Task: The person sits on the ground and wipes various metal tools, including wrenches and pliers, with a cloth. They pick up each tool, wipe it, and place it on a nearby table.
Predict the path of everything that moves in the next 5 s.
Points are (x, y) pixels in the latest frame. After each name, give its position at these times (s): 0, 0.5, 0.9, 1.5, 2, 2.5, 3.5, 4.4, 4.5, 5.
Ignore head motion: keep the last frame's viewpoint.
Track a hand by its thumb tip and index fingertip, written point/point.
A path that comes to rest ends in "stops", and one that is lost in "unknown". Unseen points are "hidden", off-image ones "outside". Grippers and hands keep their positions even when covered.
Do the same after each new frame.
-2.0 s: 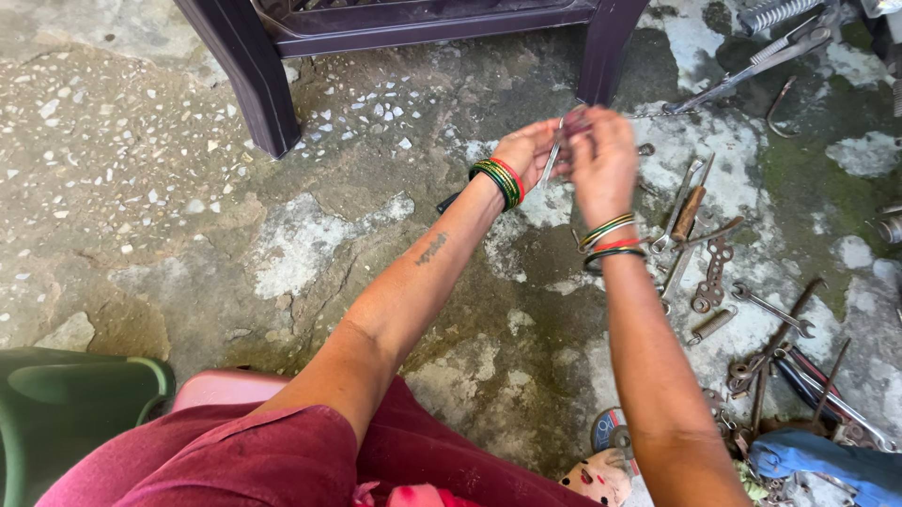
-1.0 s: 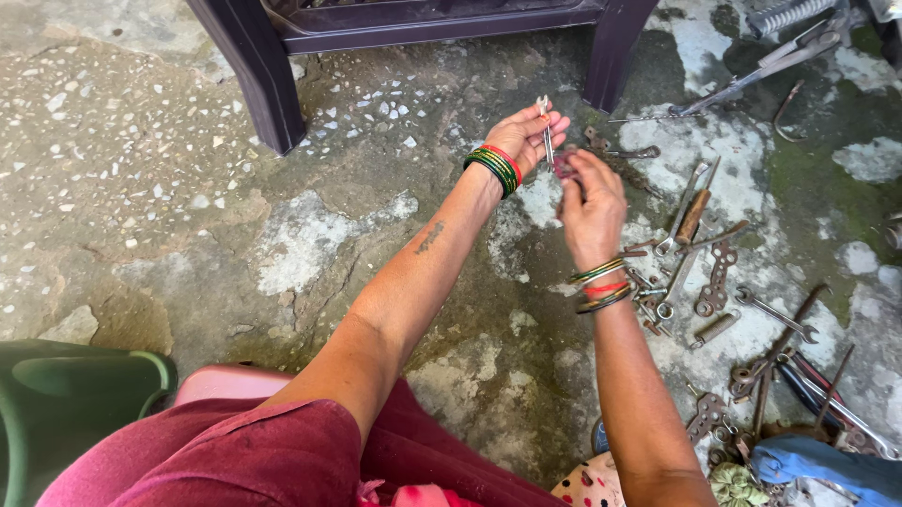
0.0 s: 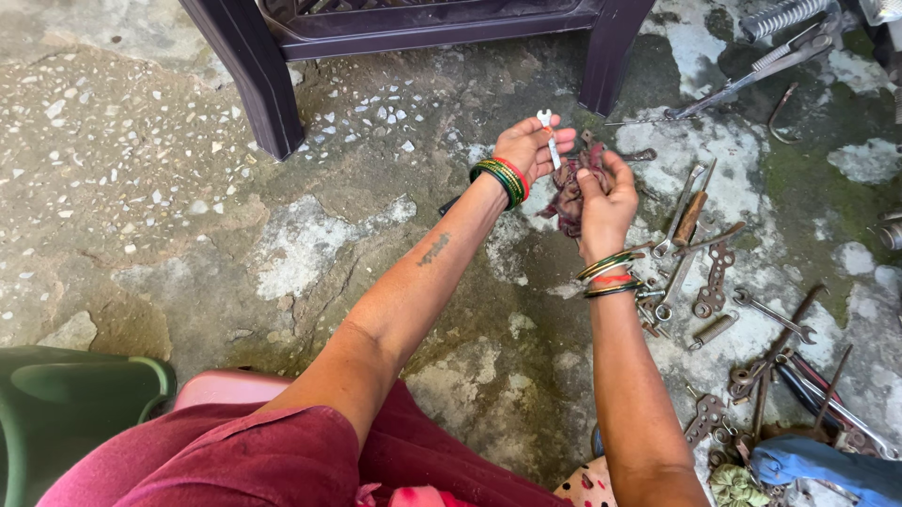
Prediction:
small silver wrench: (551, 144) (547, 140) (562, 136) (549, 140) (554, 143) (548, 159) (530, 152) (540, 146) (531, 166) (535, 157)
maroon cloth rag: (572, 192) (577, 194) (556, 170) (554, 175) (550, 159) (558, 179) (538, 205) (540, 180) (542, 223) (549, 247)
left hand: (549, 130)/(557, 121) (546, 123)/(556, 116) (554, 127)/(572, 130) (545, 127)/(561, 129) (544, 118)/(575, 130) (543, 128)/(563, 131) (523, 113)/(553, 117) (537, 118)/(560, 126) (530, 120)/(553, 127) (533, 107)/(561, 113)
right hand: (582, 171)/(593, 152) (591, 196)/(577, 170) (569, 179)/(561, 145) (565, 181)/(559, 150) (553, 171)/(557, 141) (563, 168)/(569, 146) (549, 193)/(546, 169) (553, 180)/(548, 155) (549, 194)/(541, 171) (539, 182)/(536, 171)

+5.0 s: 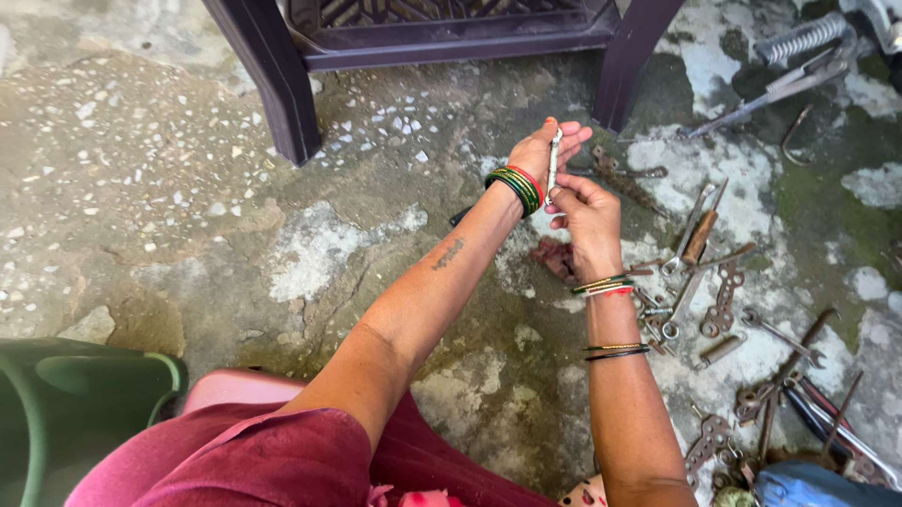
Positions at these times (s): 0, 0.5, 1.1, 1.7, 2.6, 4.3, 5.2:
small silver wrench: (552, 166) (576, 84) outside outside outside hidden hidden
left hand: (551, 119)/(578, 125) (567, 46)/(576, 67) outside outside outside outside (608, 193)/(614, 187)
right hand: (556, 191)/(553, 180) (576, 109)/(574, 98) (521, 0)/outside outside outside outside/(440, 3) (607, 219)/(601, 211)

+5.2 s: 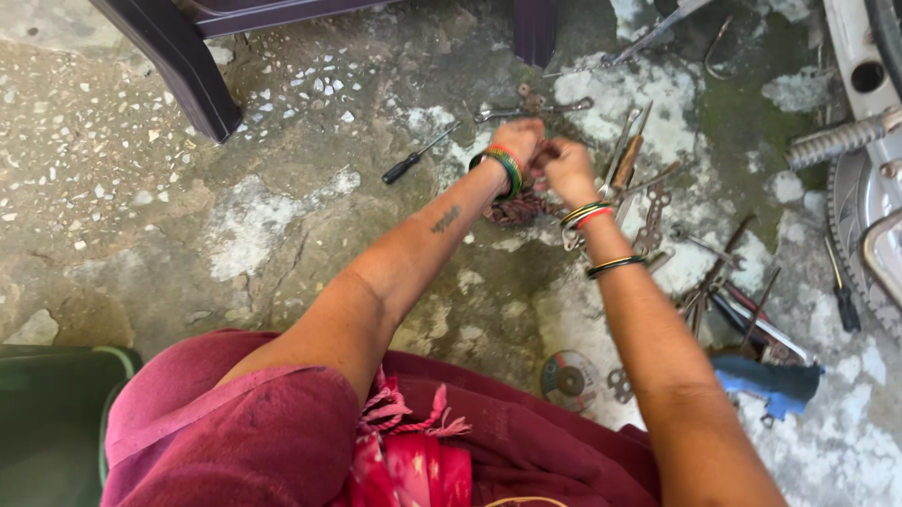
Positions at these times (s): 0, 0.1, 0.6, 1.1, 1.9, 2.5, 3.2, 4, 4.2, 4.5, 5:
maroon cloth rag: (517, 210) (517, 210) (517, 210) (504, 200) (548, 182) (588, 216) (582, 252) (601, 332) (605, 391) (611, 410) (584, 355)
left hand: (538, 130)/(544, 123) (537, 135)/(541, 131) (523, 160)/(521, 157) (545, 154)/(551, 150) (572, 160)/(571, 161) (627, 180)/(629, 184) (622, 208)/(617, 208) (618, 261)/(606, 286) (597, 324)/(575, 345) (588, 357)/(569, 365) (579, 332)/(564, 338)
right hand: (537, 155)/(532, 148) (534, 165)/(529, 156) (517, 169)/(523, 163) (521, 213)/(523, 180) (557, 181)/(562, 177) (601, 204)/(600, 188) (596, 242)/(600, 228) (602, 330)/(607, 330) (615, 382)/(616, 389) (586, 392)/(593, 399) (574, 356)/(575, 358)

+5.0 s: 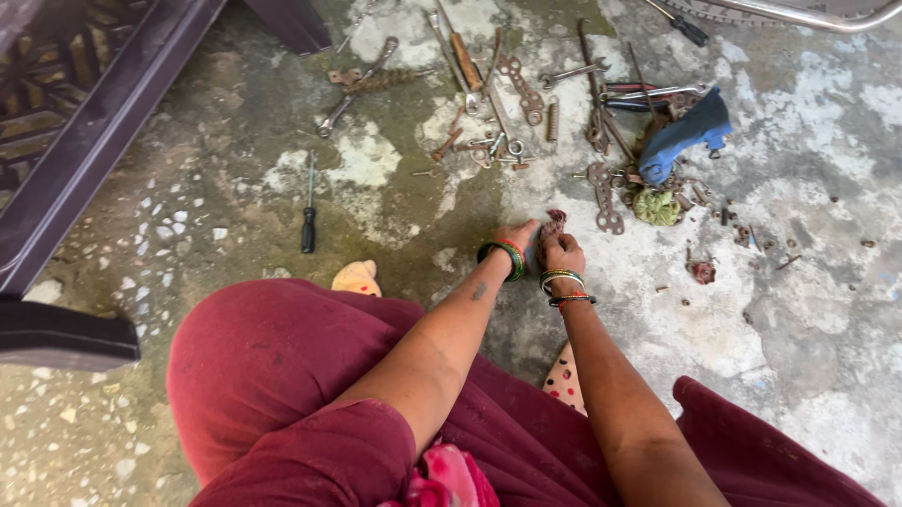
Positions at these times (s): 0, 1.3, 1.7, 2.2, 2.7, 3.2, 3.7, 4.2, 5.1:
maroon cloth rag: (552, 230) (492, 145) (505, 172) (463, 189) (435, 130) (429, 136) (443, 114) (477, 111) (518, 89)
large silver combination wrench: (499, 113) (499, 113) (498, 117) (469, 111) (448, 52) (442, 69) (469, 61) (480, 141) (490, 139)
left hand: (536, 218)/(529, 231) (477, 123)/(481, 136) (467, 122)/(468, 122) (461, 109)/(470, 109) (428, 52)/(445, 70) (428, 76)/(446, 75) (416, 53)/(472, 78) (432, 79)/(482, 111) (446, 99)/(484, 136)
right hand: (549, 238)/(550, 238) (492, 128)/(506, 127) (497, 151)/(510, 152) (460, 158)/(462, 161) (451, 111)/(448, 83) (428, 148)/(424, 126) (446, 131)/(445, 109) (477, 114)/(473, 99) (521, 104)/(514, 77)

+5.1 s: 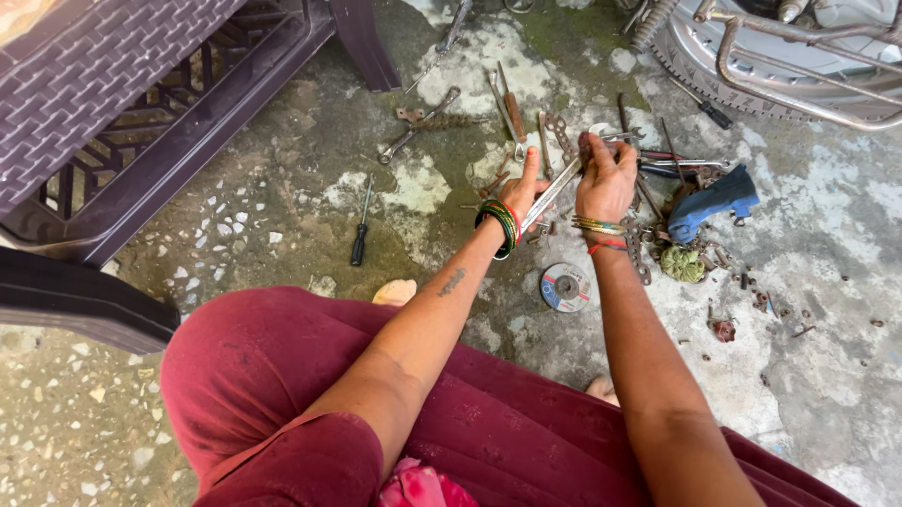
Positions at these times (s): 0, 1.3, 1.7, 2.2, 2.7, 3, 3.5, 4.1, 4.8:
maroon cloth rag: (592, 149) (584, 155) (598, 154) (604, 156) (609, 158) (612, 159) (617, 148) (622, 134) (589, 151)
large silver combination wrench: (551, 192) (549, 187) (569, 180) (566, 172) (573, 177) (579, 173) (576, 173) (590, 181) (580, 156)
left hand: (526, 151)/(549, 188) (540, 143)/(552, 183) (566, 181)/(570, 180) (559, 176)/(563, 175) (572, 192)/(569, 175) (573, 193)/(568, 175) (573, 190)/(570, 169) (585, 196)/(588, 177) (583, 170)/(577, 154)
right hand: (593, 162)/(591, 139) (592, 164)/(579, 141) (602, 164)/(592, 142) (595, 153)/(587, 131) (606, 152)/(606, 136) (623, 148)/(619, 130) (612, 154)/(604, 137) (618, 125)/(628, 121) (612, 132)/(607, 130)

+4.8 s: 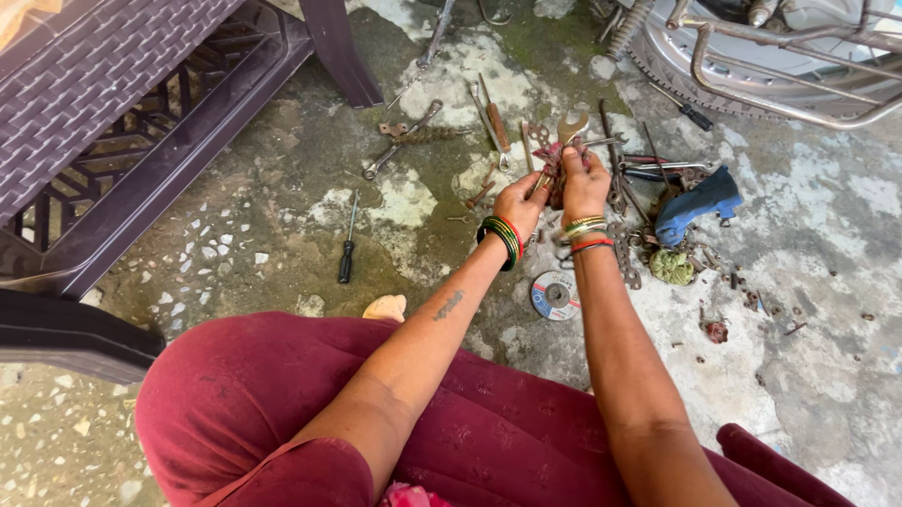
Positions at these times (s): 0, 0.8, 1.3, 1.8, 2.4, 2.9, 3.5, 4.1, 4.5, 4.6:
maroon cloth rag: (555, 166) (606, 159) (605, 160) (596, 158) (577, 182) (587, 177) (579, 136) (545, 200) (520, 175) (529, 176)
large silver combination wrench: (547, 172) (560, 190) (558, 190) (555, 195) (533, 215) (538, 209) (539, 202) (525, 190) (509, 157) (515, 162)
left hand: (549, 186)/(543, 170) (550, 196)/(562, 209) (546, 202)/(545, 213) (542, 201)/(542, 225) (536, 183)/(530, 227) (539, 177)/(533, 223) (546, 171)/(543, 205) (529, 162)/(536, 188) (506, 144)/(521, 144) (510, 143)/(526, 143)
right hand: (576, 147)/(571, 145) (622, 132)/(631, 128) (605, 154)/(617, 124) (596, 162)/(596, 145) (581, 165)/(579, 146) (591, 158)/(585, 140) (578, 146)/(577, 126) (540, 186)/(542, 167) (512, 210)/(519, 195) (513, 207)/(523, 194)

